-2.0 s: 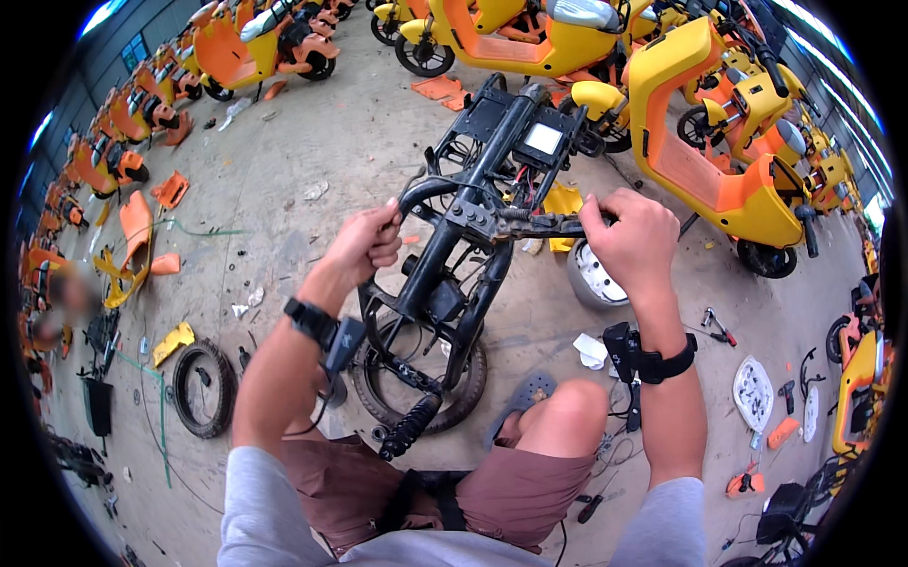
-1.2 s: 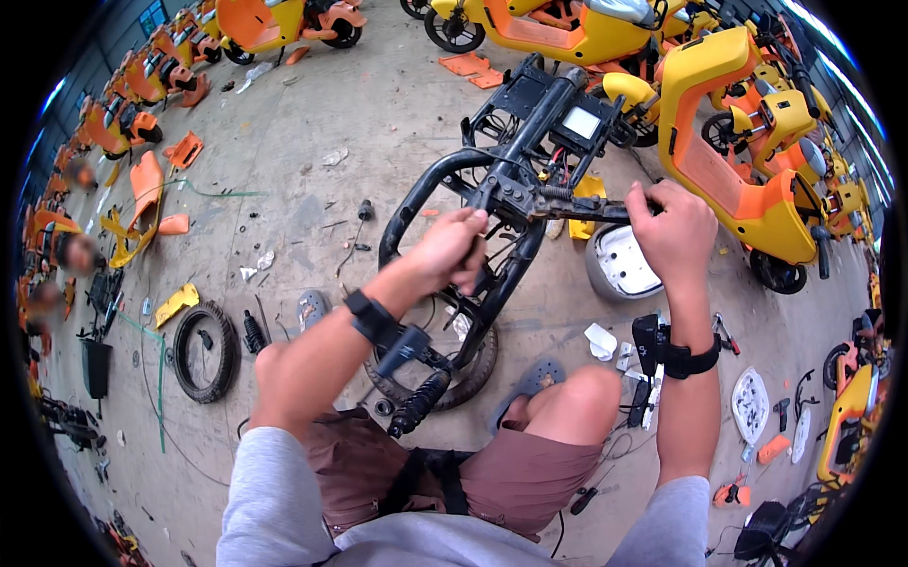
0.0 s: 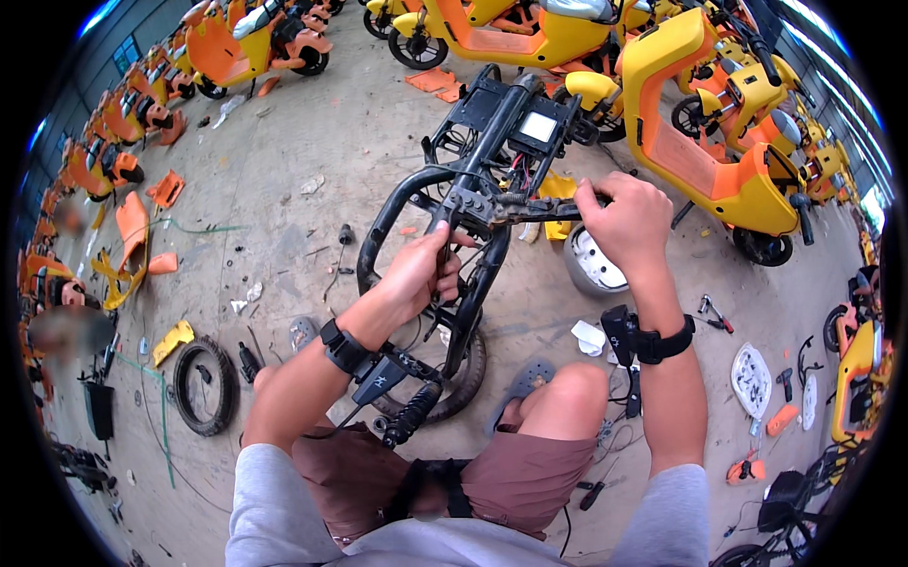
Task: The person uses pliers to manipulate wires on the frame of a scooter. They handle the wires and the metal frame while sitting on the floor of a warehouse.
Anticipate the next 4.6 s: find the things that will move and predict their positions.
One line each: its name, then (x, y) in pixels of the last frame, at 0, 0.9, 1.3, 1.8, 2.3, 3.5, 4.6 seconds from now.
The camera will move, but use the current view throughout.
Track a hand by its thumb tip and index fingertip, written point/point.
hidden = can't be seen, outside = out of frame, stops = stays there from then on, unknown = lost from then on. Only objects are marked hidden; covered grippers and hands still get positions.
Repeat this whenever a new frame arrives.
small metal wrench: (447, 238) (453, 228) (441, 230) (435, 191) (441, 233) (401, 160) (468, 243)
left hand: (448, 224)/(467, 244) (452, 204)/(460, 223) (448, 206)/(450, 227) (429, 176)/(414, 177) (442, 212)/(444, 231) (408, 154)/(408, 165) (461, 208)/(472, 225)

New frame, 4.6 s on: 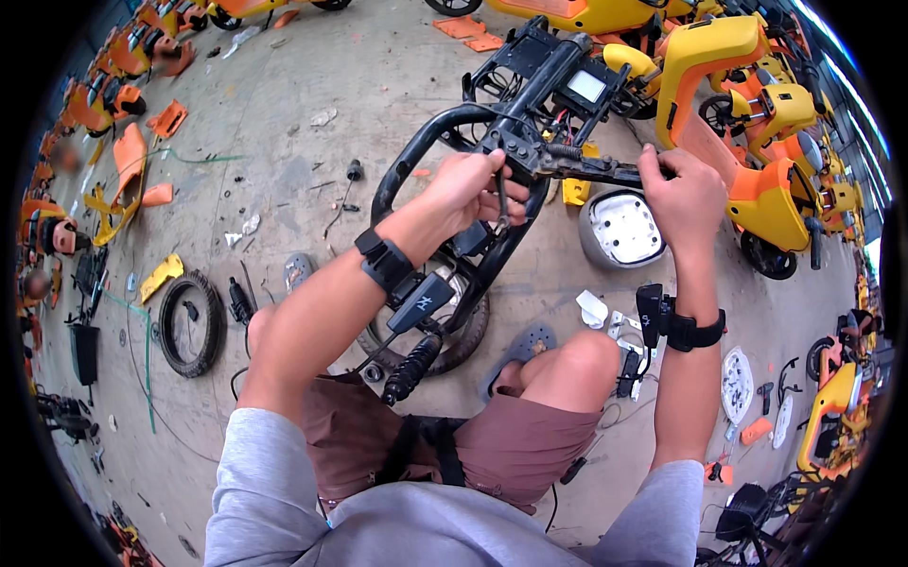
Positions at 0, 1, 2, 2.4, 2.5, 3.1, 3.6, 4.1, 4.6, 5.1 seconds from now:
small metal wrench: (502, 191) (449, 118) (502, 193) (470, 172) (470, 146) (446, 114) (467, 273) (525, 164) (526, 184) (465, 100)
left hand: (499, 153)/(508, 173) (457, 105)/(452, 124) (502, 150)/(509, 168) (488, 149)/(485, 172) (475, 141)/(458, 166) (431, 128)/(433, 137) (463, 278)/(471, 278) (438, 276)/(447, 274) (419, 281)/(429, 282) (394, 269)/(405, 270)
right hand: (649, 150)/(656, 167) (647, 153)/(652, 169) (649, 151)/(655, 166) (649, 150)/(655, 166) (648, 150)/(656, 167) (654, 153)/(667, 150) (475, 277)/(470, 263) (528, 164)/(518, 181) (526, 171)/(509, 198) (473, 96)/(461, 92)

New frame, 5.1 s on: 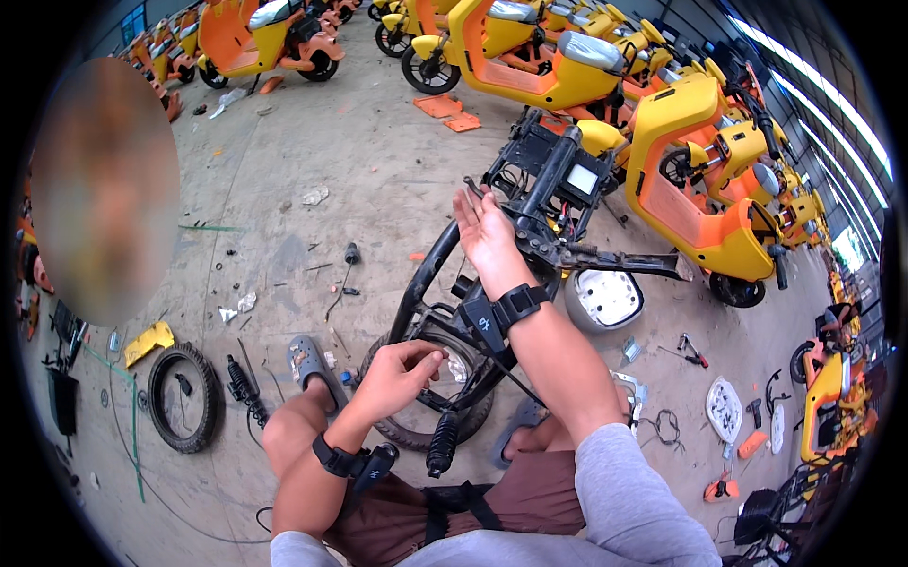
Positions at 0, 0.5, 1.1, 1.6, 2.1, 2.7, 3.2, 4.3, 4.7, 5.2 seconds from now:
small metal wrench: (478, 196) (444, 356) hidden hidden hidden hidden hidden hidden hidden (540, 254)
small metal bolt: hidden hidden (506, 240) (506, 237) (507, 234) (502, 234) hidden (504, 229) (451, 330) (415, 320)
left hand: (436, 355)/(442, 355) (446, 306)/(444, 305) (504, 239)/(500, 229) (502, 238)/(501, 228) (503, 231)/(497, 226) (504, 230)/(483, 233) (506, 235)/(500, 227) (502, 228)/(479, 227) (448, 329)/(443, 354) (415, 324)/(416, 344)
right hand: (486, 193)/(474, 188) (438, 360)/(440, 371) (427, 402)/(429, 399) (431, 406)/(430, 404) (430, 407)/(429, 406) (432, 414)/(417, 405) (434, 414)/(432, 414) (433, 413)/(434, 410) (512, 306)/(492, 315) (547, 256)/(537, 281)

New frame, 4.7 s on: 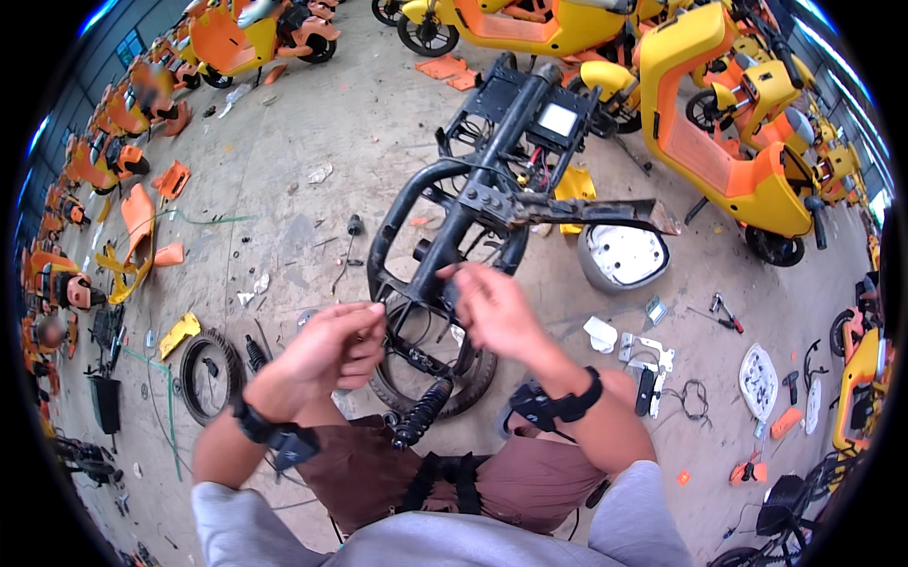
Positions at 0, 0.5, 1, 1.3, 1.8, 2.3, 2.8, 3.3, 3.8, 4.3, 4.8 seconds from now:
small metal wrench: hidden (501, 211) (501, 213) (480, 216) (421, 175) (481, 350) (473, 357) hidden hidden hidden hidden
small metal bolt: (382, 303) (366, 292) (354, 307) (353, 313) hidden hidden hidden hidden hidden hidden hidden
left hand: (379, 302)/(372, 328) (366, 297)/(369, 316) (354, 307)/(358, 327) (353, 313)/(356, 332) (339, 304)/(345, 323) (423, 310)/(441, 317) (442, 319)/(455, 331) (392, 333)/(403, 343) (324, 413)/(336, 417) (325, 365)/(332, 371) (313, 374)/(317, 382)
right hand: (463, 274)/(446, 283) (509, 212)/(502, 242) (509, 211)/(502, 241) (483, 219)/(467, 244) (436, 165)/(419, 167) (468, 310)/(458, 329) (479, 356)/(471, 373) (643, 358)/(628, 362) (537, 388)/(535, 392) (575, 442)/(579, 446) (576, 482)/(577, 484)

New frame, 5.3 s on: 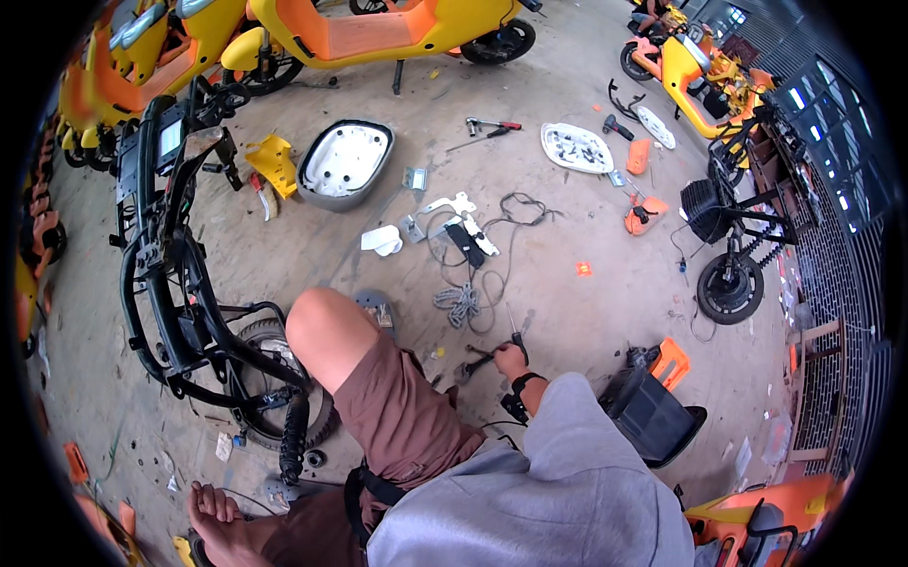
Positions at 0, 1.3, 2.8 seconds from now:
right hand: (494, 349)/(497, 344) (297, 320)/(312, 342) unknown

